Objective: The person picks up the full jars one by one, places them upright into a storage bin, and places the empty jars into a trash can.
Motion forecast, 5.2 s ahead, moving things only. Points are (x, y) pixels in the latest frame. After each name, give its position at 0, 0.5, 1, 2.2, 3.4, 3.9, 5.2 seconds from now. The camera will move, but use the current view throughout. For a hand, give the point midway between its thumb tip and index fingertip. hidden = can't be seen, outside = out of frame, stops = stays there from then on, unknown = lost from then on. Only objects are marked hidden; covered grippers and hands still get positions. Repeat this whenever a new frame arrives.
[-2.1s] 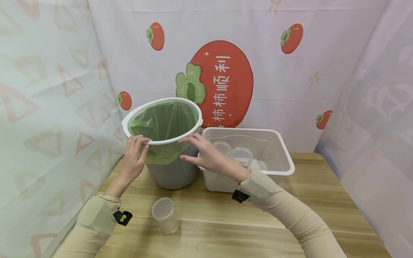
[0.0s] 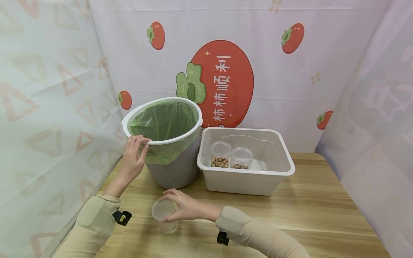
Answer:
empty clear plastic jar: (165, 216) (166, 216) (165, 216) (179, 193) (196, 156) (198, 145) (187, 115)
right hand: (159, 213) (159, 215) (158, 215) (174, 187) (199, 148) (208, 135) (196, 107)

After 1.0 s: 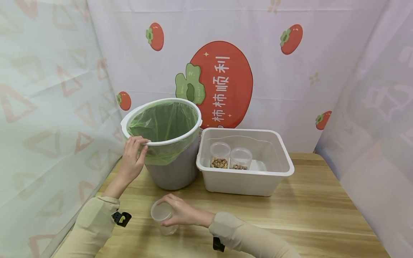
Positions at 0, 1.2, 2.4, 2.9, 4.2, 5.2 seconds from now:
empty clear plastic jar: (165, 217) (178, 193) (195, 157) (197, 146) (186, 116) (176, 137)
right hand: (158, 217) (173, 188) (199, 149) (207, 136) (195, 108) (186, 118)

